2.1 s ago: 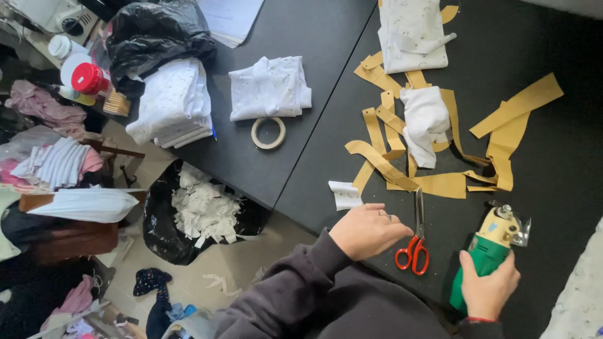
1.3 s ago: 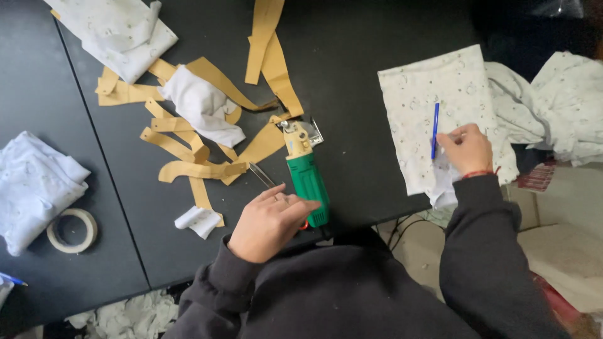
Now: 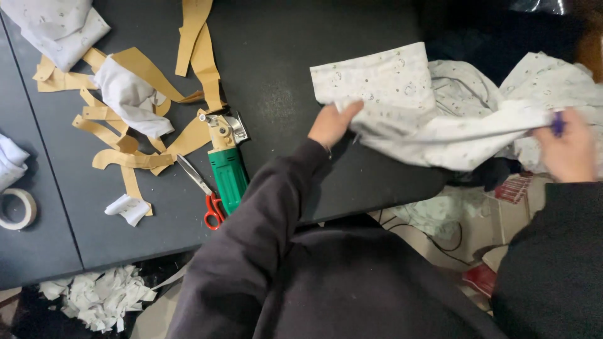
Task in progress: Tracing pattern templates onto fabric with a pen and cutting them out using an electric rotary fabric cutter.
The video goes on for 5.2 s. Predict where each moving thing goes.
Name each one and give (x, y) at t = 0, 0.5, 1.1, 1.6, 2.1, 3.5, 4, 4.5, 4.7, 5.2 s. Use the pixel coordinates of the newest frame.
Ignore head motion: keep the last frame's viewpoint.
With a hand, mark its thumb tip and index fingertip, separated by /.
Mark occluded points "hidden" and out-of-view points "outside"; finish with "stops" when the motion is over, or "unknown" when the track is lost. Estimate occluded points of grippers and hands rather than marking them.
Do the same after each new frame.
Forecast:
blue pen: (558, 123) (491, 176) (415, 235) (406, 253) (400, 256) (224, 173) (211, 163) (190, 169) (188, 172) (194, 175)
white printed fabric sheet: (415, 113) (441, 114) (373, 97) (372, 114) (372, 107) (372, 121) stops
short tan paper template: (188, 139) (188, 139) (188, 139) (188, 139) (188, 139) (188, 139) (188, 139) (188, 139) (188, 139) (178, 146)
left hand: (359, 103)/(355, 112) (295, 17)/(306, 12) (301, 97)/(290, 82) (346, 221)/(355, 199) (345, 210)/(345, 202) (126, 202)/(128, 201) (129, 210)/(133, 209) (120, 218)/(122, 221) (122, 193)/(116, 192) (138, 154)/(124, 150)

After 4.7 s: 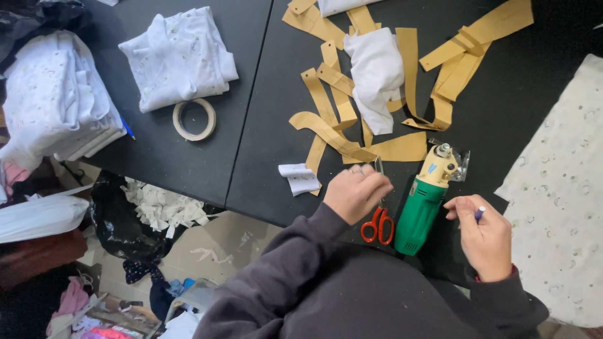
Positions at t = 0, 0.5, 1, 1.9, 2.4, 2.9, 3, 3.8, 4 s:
blue pen: (479, 214) (479, 218) (517, 225) (515, 246) (499, 243) (496, 245) (495, 246) (505, 242) (502, 228)
short tan paper template: (393, 149) (402, 143) (458, 187) (467, 215) (465, 226) (465, 227) (464, 226) (472, 200) (487, 200)
left hand: (390, 190)/(383, 186) (391, 146)/(384, 136) (469, 199)/(459, 191) (481, 219)/(474, 212) (490, 220)/(490, 211) (492, 219)/(492, 209) (491, 218)/(491, 208) (489, 196)/(504, 184) (492, 199)/(512, 183)
right hand: (460, 198)/(449, 205) (461, 203)/(448, 208) (476, 204)/(482, 200) (501, 228)/(484, 213) (483, 226)/(481, 222) (476, 229)/(477, 227) (476, 229)/(478, 226) (477, 227)/(479, 207) (466, 233)/(511, 194)

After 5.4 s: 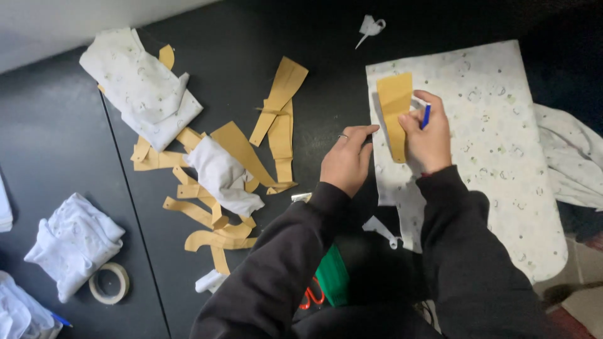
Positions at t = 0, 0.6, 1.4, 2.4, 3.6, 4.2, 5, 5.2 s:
blue pen: (426, 116) (406, 98) (425, 84) (437, 145) (454, 154) (431, 159) (370, 218) (355, 232)
short tan paper template: (395, 113) (385, 106) (380, 110) stops
left hand: (371, 147)/(375, 130) (375, 113)/(388, 86) (392, 120)/(390, 79) (377, 127)/(389, 79) (385, 152)/(386, 78) (388, 151)/(390, 94) (288, 283)/(285, 273) (276, 208)/(255, 195)
right hand: (401, 120)/(415, 98) (389, 104)/(398, 83) (420, 78)/(427, 74) (413, 141)/(414, 138) (433, 142)/(439, 141) (422, 140)/(419, 131) (353, 201)/(348, 192) (333, 218)/(331, 206)

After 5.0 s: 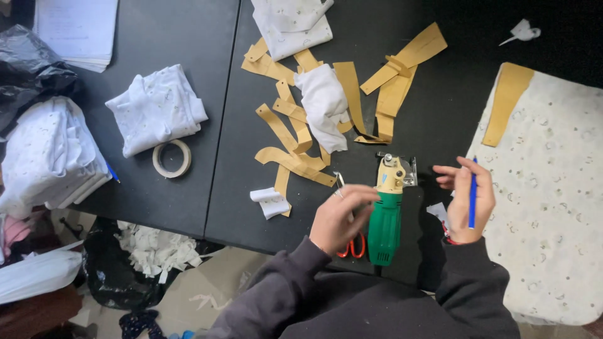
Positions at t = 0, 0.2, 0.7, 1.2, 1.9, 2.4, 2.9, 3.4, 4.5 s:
blue pen: (473, 193) (453, 198) (465, 190) (438, 223) (428, 222) (508, 262) (532, 257) (533, 239) (528, 190)
long tan paper template: (391, 99) (391, 99) (419, 133) (377, 184) (379, 197) (430, 229) (476, 235) (513, 186) (507, 157)
left hand: (375, 211)/(378, 201) (382, 145)/(367, 124) (406, 180)/(406, 169) (331, 238)/(330, 235) (343, 242)/(354, 214) (434, 253)/(457, 247) (535, 211)/(523, 207) (566, 143)/(544, 139) (554, 103)/(554, 94)
right hand: (465, 169)/(459, 160) (438, 176)/(437, 166) (434, 177)/(456, 150) (414, 212)/(419, 200) (399, 211)/(407, 205) (471, 242)/(491, 227) (502, 230)/(533, 212) (517, 220)/(548, 204) (523, 177)/(542, 165)

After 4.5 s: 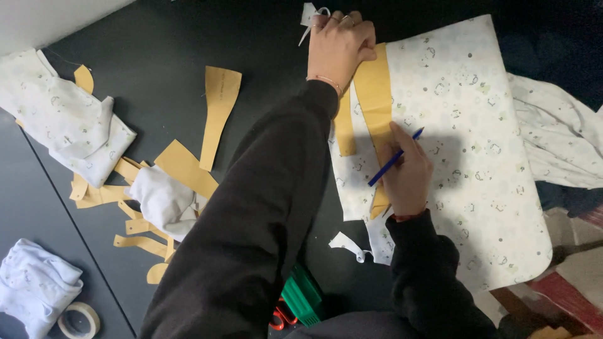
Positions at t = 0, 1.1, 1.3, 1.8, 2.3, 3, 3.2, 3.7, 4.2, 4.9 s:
blue pen: (396, 157) (393, 163) (399, 160) (415, 72) (406, 77) (412, 171) (412, 174) (407, 173) (404, 172) (419, 197)
long tan paper template: (378, 118) (378, 137) (381, 130) stops
left hand: (375, 52)/(367, 45) (391, 123)/(374, 57) (392, 127)/(374, 55) (391, 123)/(377, 55) (369, 92)/(378, 53) (383, 148)/(376, 54) (383, 149)/(374, 53) (383, 151)/(373, 56) (383, 150)/(374, 56) (380, 142)/(380, 73)
right hand: (385, 147)/(394, 125) (383, 157)/(387, 133) (388, 145)/(397, 129) (396, 56)/(401, 50) (390, 61)/(394, 53) (382, 163)/(406, 167) (383, 167)/(405, 169) (371, 177)/(397, 168) (381, 171)/(395, 166) (384, 197)/(411, 196)

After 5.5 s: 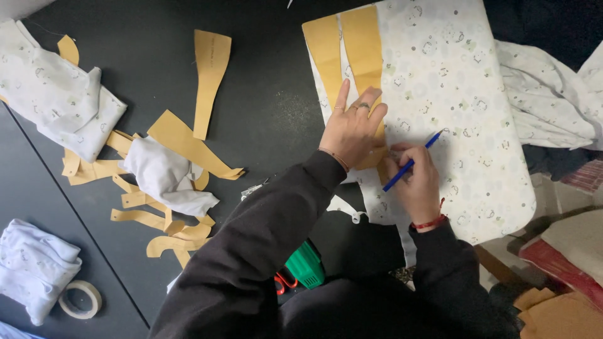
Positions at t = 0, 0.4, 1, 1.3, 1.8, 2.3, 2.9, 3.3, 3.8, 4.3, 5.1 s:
blue pen: (413, 161) (427, 167) (412, 185) (405, 182) (398, 182) (386, 176) (403, 180) (394, 179) (407, 175) (410, 172) (395, 169)
left hand: (378, 127)/(378, 107) (386, 167)/(384, 100) (386, 167)/(384, 93) (386, 162)/(380, 93) (389, 134)/(375, 70) (391, 129)/(377, 78) (389, 143)/(375, 78) (388, 143)/(375, 78) (389, 153)/(377, 76) (373, 141)/(378, 71) (390, 123)/(377, 59)
right hand: (390, 161)/(404, 160) (405, 163)/(418, 162) (399, 178)/(404, 170) (378, 178)/(402, 167) (381, 176)/(399, 168) (380, 175)/(386, 164) (388, 171)/(401, 167) (382, 174)/(390, 166) (395, 167)/(405, 161) (394, 163)/(407, 159) (384, 163)/(395, 160)

